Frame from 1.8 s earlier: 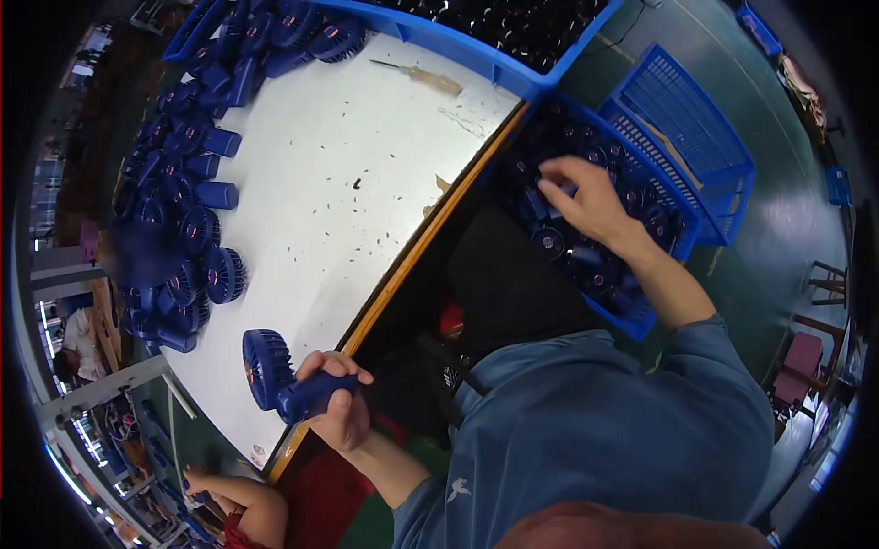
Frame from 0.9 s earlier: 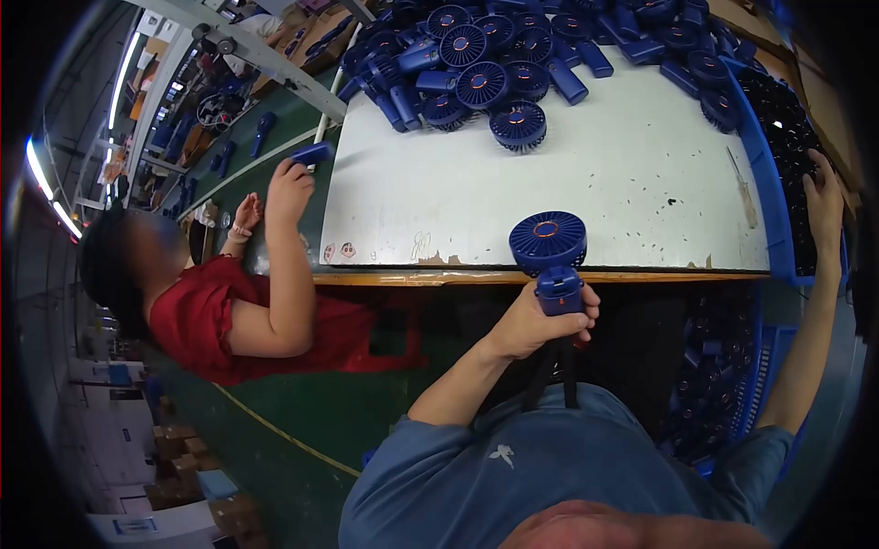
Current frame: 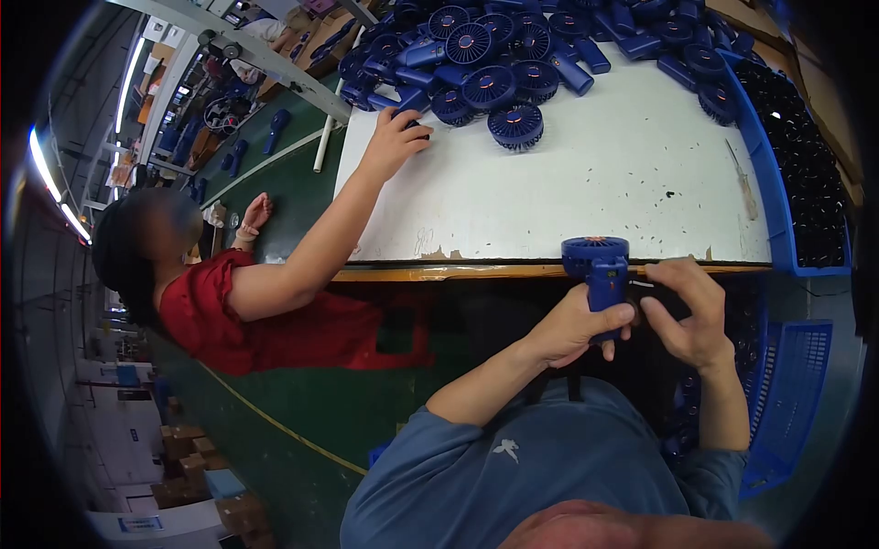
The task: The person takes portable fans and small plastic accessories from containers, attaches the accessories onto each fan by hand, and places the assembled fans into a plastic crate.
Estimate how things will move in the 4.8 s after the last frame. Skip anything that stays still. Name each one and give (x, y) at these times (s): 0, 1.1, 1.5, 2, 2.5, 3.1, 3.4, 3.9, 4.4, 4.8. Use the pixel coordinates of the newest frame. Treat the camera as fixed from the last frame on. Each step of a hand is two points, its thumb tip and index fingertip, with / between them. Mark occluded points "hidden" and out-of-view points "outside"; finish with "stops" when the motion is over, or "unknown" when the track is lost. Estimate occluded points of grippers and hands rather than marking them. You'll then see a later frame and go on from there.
blue portable fan: (602, 279) (677, 264) (706, 299) (733, 349) (702, 385) (705, 380) (707, 385) (703, 432) (694, 444) hidden
blue portable fan: hidden hidden hidden hidden (401, 123) (415, 120) (399, 143) (566, 235) (596, 276) (647, 356)
small black plastic clip: (641, 287) (684, 301) (696, 305) hidden hidden hidden hidden hidden hidden hidden
left hand: (632, 310)/(639, 299) (662, 339)/(633, 237) (656, 331)/(666, 321) (556, 250)/(556, 225) (381, 95)/(366, 105) (421, 120)/(401, 121) (398, 151)/(380, 139) (532, 290)/(513, 214) (587, 310)/(589, 240) (658, 385)/(667, 309)
right hand: (651, 301)/(650, 271) (652, 312)/(648, 279) (719, 313)/(677, 276) (734, 348)/(730, 328) (689, 397)/(692, 396) (691, 395)/(707, 391) (694, 391)/(710, 389) (692, 434)/(701, 443) (689, 441)/(682, 450) (721, 376)/(700, 366)

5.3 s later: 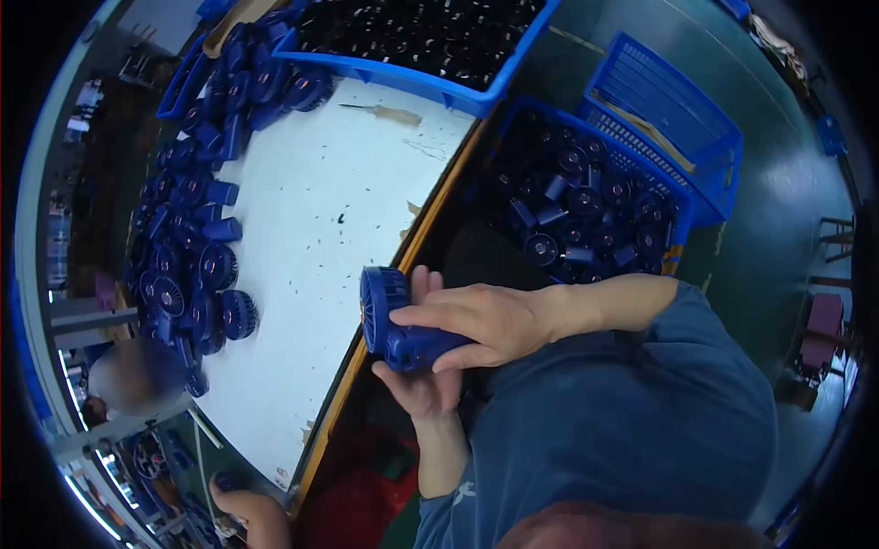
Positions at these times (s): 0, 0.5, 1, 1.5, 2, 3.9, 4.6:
blue portable fan: (402, 325) (347, 348) (345, 351) (333, 349) (339, 345) (652, 260) (650, 292)
blue portable fan: hidden hidden hidden hidden hidden (205, 415) (239, 400)
left hand: (374, 369)/(393, 284) (400, 376)/(373, 331) (381, 374)/(371, 352) (364, 365)/(355, 344) (368, 355)/(362, 335) (212, 414)/(202, 414) (241, 435)/(232, 413)
right hand: (445, 374)/(396, 318) (375, 44)/(375, 34) (391, 35)/(385, 31) (363, 19)/(363, 10) (372, 29)/(366, 16) (646, 270)/(657, 270) (659, 290)/(663, 290)

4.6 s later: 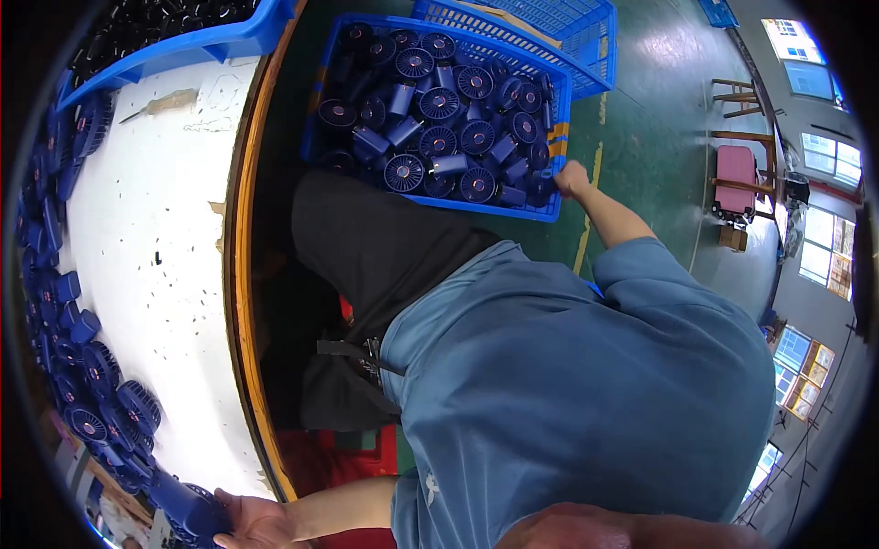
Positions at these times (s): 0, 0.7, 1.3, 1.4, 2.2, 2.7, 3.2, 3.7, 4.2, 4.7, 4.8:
blue portable fan: (190, 505) (301, 351) (181, 448) (183, 477) (187, 499) (173, 511) (208, 519) (230, 512) (203, 488) (353, 176) (407, 138)
small black plastic clip: hidden hidden hidden hidden hidden (100, 295) (235, 444) (227, 477) hidden hidden hidden
left hand: (215, 537)/(194, 521) (312, 391)/(233, 348) (274, 402)/(226, 352) (280, 436)/(224, 386) (264, 427)/(237, 406) (229, 413)/(197, 365) (247, 451)/(228, 420) (262, 488)/(269, 421) (228, 434)/(221, 375) (150, 448)/(141, 470) (132, 446)/(134, 467)
right hand: (553, 175)/(558, 175) (360, 356)/(349, 361) (153, 190)/(127, 179) (136, 21)/(144, 6) unknown

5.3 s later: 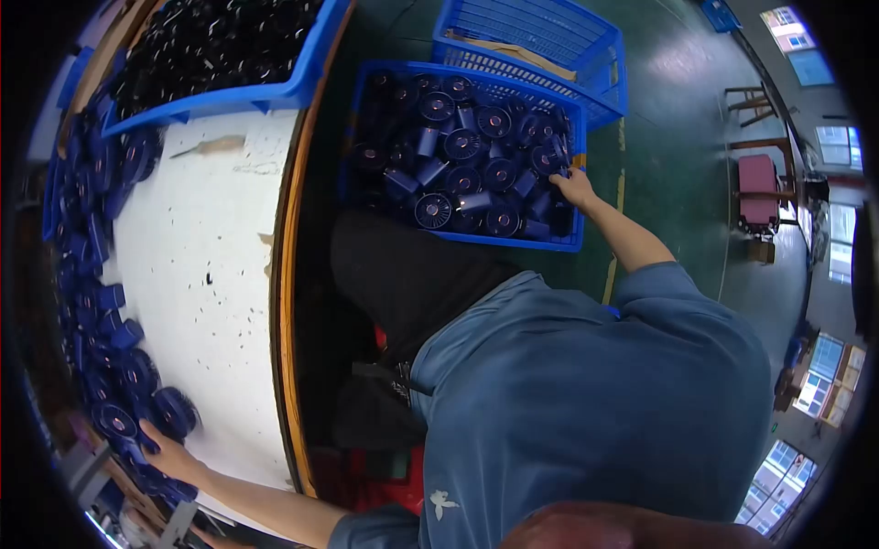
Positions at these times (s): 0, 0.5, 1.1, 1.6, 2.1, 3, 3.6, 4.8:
blue portable fan: (552, 161) (555, 132) (566, 119) hidden hidden hidden hidden hidden
blue portable fan: hidden (170, 478) (164, 467) (331, 361) (309, 401) (269, 408) (262, 413) (247, 441)
left hand: (142, 420)/(145, 443) (145, 416)/(148, 435) (163, 493)/(162, 467) (301, 446)/(280, 371) (267, 433)/(272, 343) (337, 406)/(309, 388) (315, 405)/(297, 382) (276, 419)/(255, 397)
right hand: (551, 177)/(558, 174) (552, 135)/(559, 143) (413, 210)/(406, 201) (331, 300)/(307, 288) (363, 429)/(338, 397) (212, 37)/(199, 23) (210, 38)/(193, 25) (266, 407)/(252, 411)

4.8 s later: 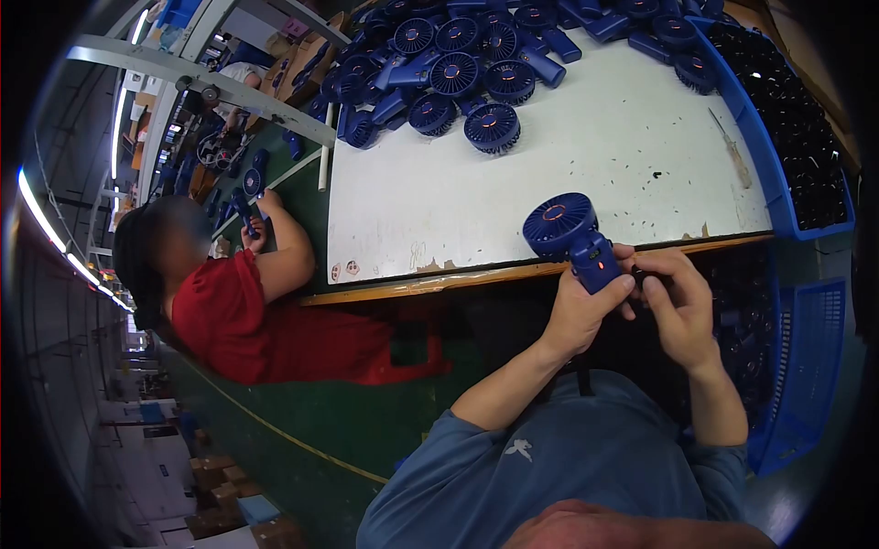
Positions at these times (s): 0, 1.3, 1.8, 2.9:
blue portable fan: (573, 240) (676, 262) (741, 321) (722, 388)
small black plastic clip: (641, 279) hidden (730, 341) hidden
left hand: (629, 280)/(628, 252) (674, 327)/(654, 233) (692, 361)/(689, 312) (622, 295)/(622, 266)
right hand: (655, 277)/(646, 261) (642, 327)/(644, 281) (725, 338)/(711, 306) (727, 380)/(715, 386)

